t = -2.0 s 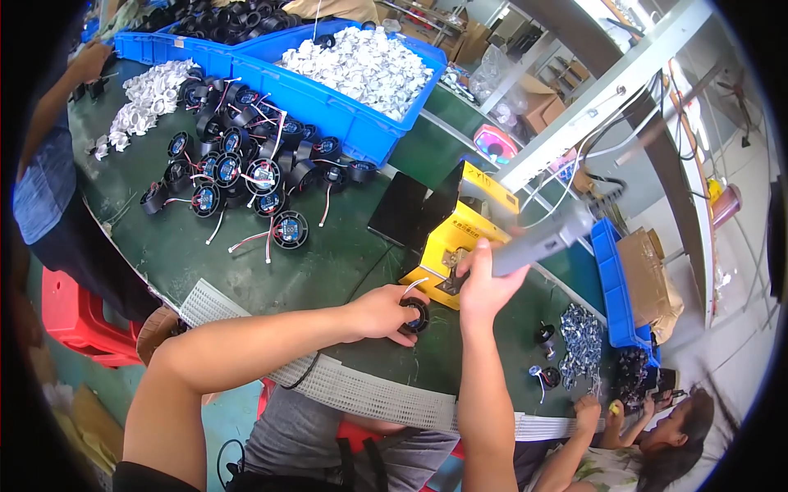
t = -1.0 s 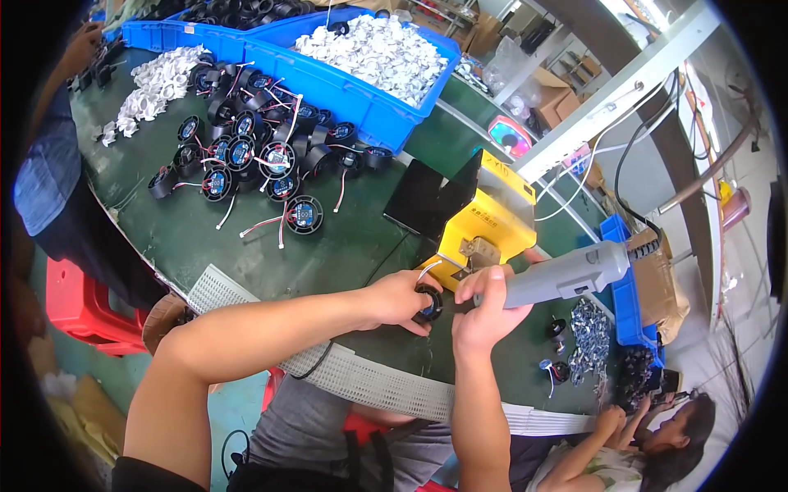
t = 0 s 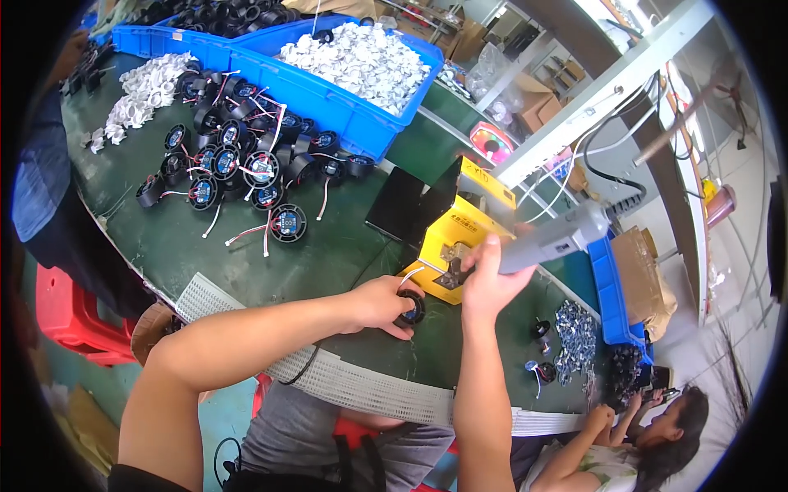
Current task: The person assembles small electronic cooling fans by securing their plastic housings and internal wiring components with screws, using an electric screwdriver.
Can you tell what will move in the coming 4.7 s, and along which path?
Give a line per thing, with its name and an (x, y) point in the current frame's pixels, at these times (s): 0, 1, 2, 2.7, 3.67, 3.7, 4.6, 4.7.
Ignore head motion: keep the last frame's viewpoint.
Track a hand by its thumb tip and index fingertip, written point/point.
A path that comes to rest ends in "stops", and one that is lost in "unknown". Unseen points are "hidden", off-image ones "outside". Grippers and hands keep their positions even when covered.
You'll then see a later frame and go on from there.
grey electric screwdriver: (543, 242) (523, 276) (548, 255) stops
black round fan with wires: (410, 307) (413, 306) hidden hidden (293, 195) stops
black round fan with wires: (545, 371) (545, 371) (545, 371) (545, 371) (450, 323) (450, 319) (424, 319) (420, 315)
left hand: (412, 306)/(422, 300) (414, 303)/(425, 302) (318, 206)/(325, 179) (326, 224)/(313, 198) (442, 346)/(459, 288) (443, 341)/(460, 289) (439, 313)/(446, 300) (433, 290)/(447, 299)
right hand: (494, 238)/(520, 226) (465, 270)/(493, 247) (454, 381)/(457, 374) (552, 279)/(556, 273) (482, 303)/(481, 304) (483, 302)/(483, 303) (461, 331)/(448, 341) (450, 336)/(445, 345)

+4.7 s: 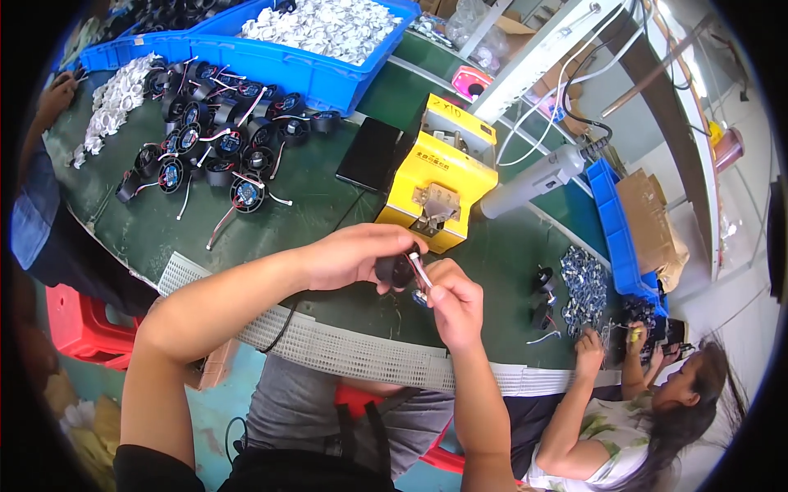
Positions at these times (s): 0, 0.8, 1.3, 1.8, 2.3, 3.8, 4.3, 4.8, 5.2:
grey electric screwdriver: (529, 182) (529, 182) (529, 182) (529, 182) (564, 189) (488, 224) (531, 182) stops
black round fan with wires: (395, 267) (400, 260) (411, 271) (416, 272) (403, 267) (396, 264) (344, 219) (287, 166) (287, 166)
black round fan with wires: (540, 312) (540, 312) (540, 312) (540, 312) (540, 312) (540, 312) (543, 320) (439, 287) (406, 274)
left hand: (405, 237)/(425, 248) (406, 231)/(426, 245) (414, 244)/(439, 249) (421, 274)/(436, 251) (405, 266)/(414, 257) (401, 254)/(407, 253) (274, 159)/(258, 110) (422, 293)/(440, 263) (396, 298)/(433, 253)
right hand: (430, 288)/(428, 298) (424, 277)/(433, 263) (419, 276)/(425, 265) (430, 262)/(443, 251) (520, 177)/(556, 163) (416, 227)/(450, 199) (530, 315)/(554, 305) (424, 299)/(460, 255) (427, 274)/(423, 259)

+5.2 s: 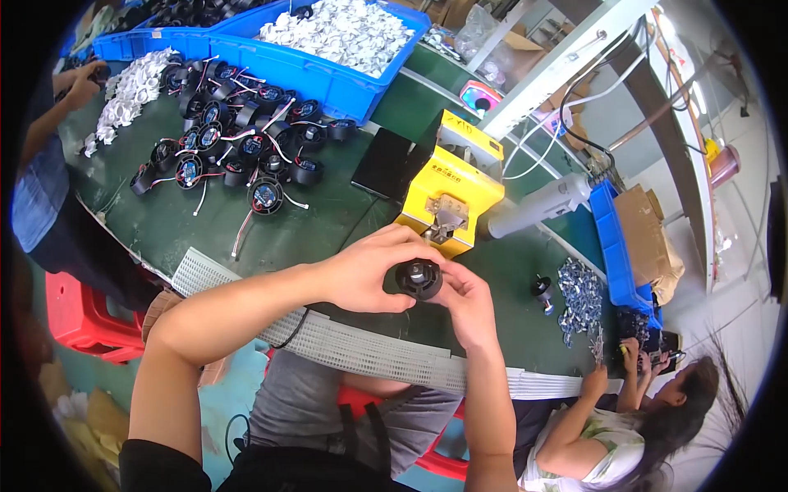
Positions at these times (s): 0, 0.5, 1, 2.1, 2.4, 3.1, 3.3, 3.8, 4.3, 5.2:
grey electric screwdriver: (536, 207) (536, 207) (536, 207) (536, 207) (536, 207) (536, 207) (542, 193) (530, 181) (511, 228) (487, 231)
black round fan with wires: (419, 278) (415, 268) (415, 270) (428, 273) (426, 274) (410, 289) (407, 282) (407, 271) (405, 269) (391, 262)
left hand: (407, 300)/(444, 259) (410, 252)/(434, 248) (411, 243)/(434, 249) (418, 257)/(444, 247) (421, 265)/(445, 250) (417, 289)/(424, 273) (414, 281)/(421, 271) (410, 267)/(416, 260) (408, 264)/(416, 259) (391, 254)/(396, 249)
right hand: (436, 279)/(431, 265) (434, 286)/(436, 290) (431, 291)/(437, 293) (437, 278)/(445, 265) (432, 283)/(442, 272) (491, 236)/(527, 222) (514, 203)/(544, 188) (483, 178)/(511, 166) (459, 225)/(489, 205) (435, 249)/(473, 217)

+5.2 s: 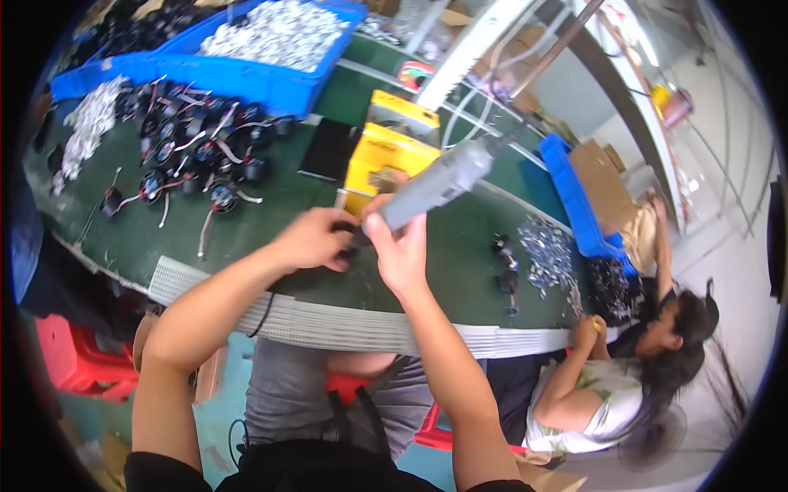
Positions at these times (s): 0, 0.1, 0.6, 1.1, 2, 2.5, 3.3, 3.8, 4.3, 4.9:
grey electric screwdriver: (427, 191) (474, 161) (474, 161) (474, 161) (474, 161) (474, 161) (474, 161) (474, 161) (503, 149) (458, 177)
black round fan with wires: (348, 240) (289, 185) (247, 180) (203, 175) stops
black round fan with wires: (507, 282) (507, 282) (438, 279) (364, 222) (353, 232) (358, 243) (369, 230) (372, 243) (360, 243) (359, 236)
left hand: (346, 232)/(352, 227) (291, 198)/(295, 177) (387, 258)/(391, 246) (370, 249)/(382, 202) (353, 198)/(374, 213) (360, 207)/(382, 224) (370, 222)/(388, 210) (379, 245)/(388, 224) (368, 242)/(374, 235) (364, 235)/(371, 230)
right hand: (381, 216)/(415, 182) (441, 228)/(469, 208) (416, 285)/(450, 249) (388, 219)/(379, 211) (375, 248)/(386, 245) (371, 246)/(379, 242) (374, 242)/(385, 228) (392, 232)/(401, 220) (458, 152)/(492, 136) (410, 179)/(448, 158)

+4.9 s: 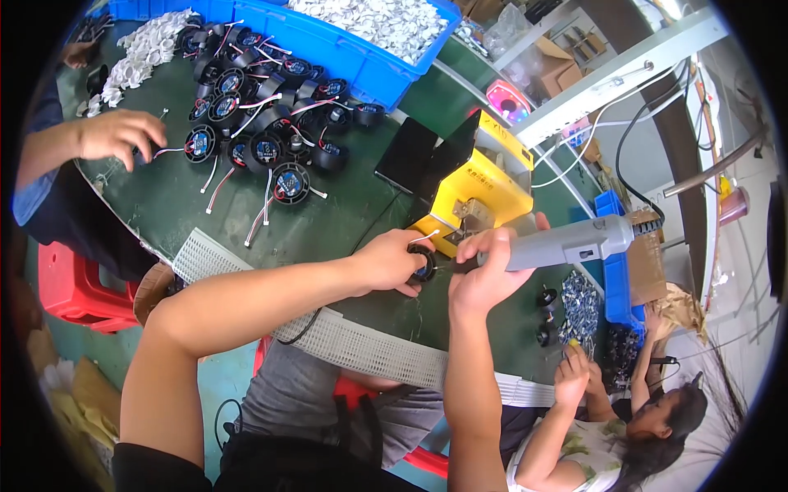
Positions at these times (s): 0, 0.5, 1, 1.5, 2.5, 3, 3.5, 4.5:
grey electric screwdriver: (557, 246) (539, 248) (532, 249) (557, 237) stops
black round fan with wires: (421, 262) (420, 263) (419, 262) (375, 195) hidden hidden hidden hidden
black round fan with wires: (545, 335) (545, 335) (545, 335) (545, 335) (434, 256) (429, 256) (421, 277) (451, 268)
left hand: (425, 260)/(432, 255) (425, 259)/(433, 257) (424, 259)/(432, 257) (378, 209)/(386, 190) (426, 250)/(457, 238) (429, 221)/(442, 239) (433, 250)/(431, 264) (438, 260)/(463, 242)
right hand: (501, 226)/(539, 212) (476, 234)/(513, 215) (473, 234)/(507, 216) (510, 270)/(535, 257) (459, 263)/(454, 256) (439, 281)/(449, 284) (424, 289)/(435, 291) (455, 269)/(459, 255)

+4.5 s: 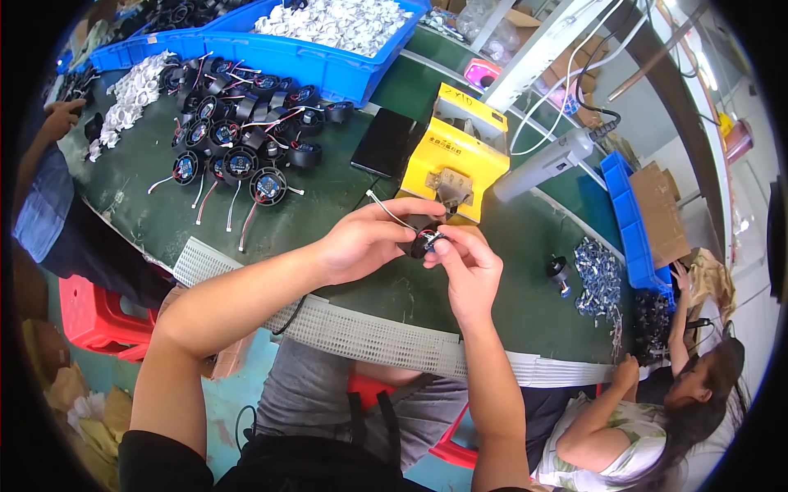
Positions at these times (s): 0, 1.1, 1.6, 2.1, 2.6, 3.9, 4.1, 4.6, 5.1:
grey electric screwdriver: (540, 166) (580, 158) (537, 146) (524, 199) (514, 195) (538, 163) stops
black round fan with wires: (422, 236) (417, 254) (415, 249) (416, 248) (416, 247) hidden hidden hidden hidden
black round fan with wires: (555, 266) (555, 266) (555, 266) (555, 266) (555, 266) (435, 266) (420, 271) (411, 259) (405, 253)
left hand: (412, 232)/(440, 212) (416, 251)/(430, 239) (415, 245)/(425, 237) (414, 241)/(427, 239) (418, 241)/(429, 240) (418, 270)/(445, 245) (407, 288)/(442, 244) (400, 267)/(435, 239) (409, 223)/(437, 227)
right hand: (438, 242)/(441, 228) (533, 165)/(565, 149) (480, 148)/(509, 133) (458, 198)/(493, 171) (445, 201)/(474, 176) (472, 250)/(478, 226) (455, 232)/(459, 214) (451, 243)/(441, 238) (426, 248)/(431, 249)

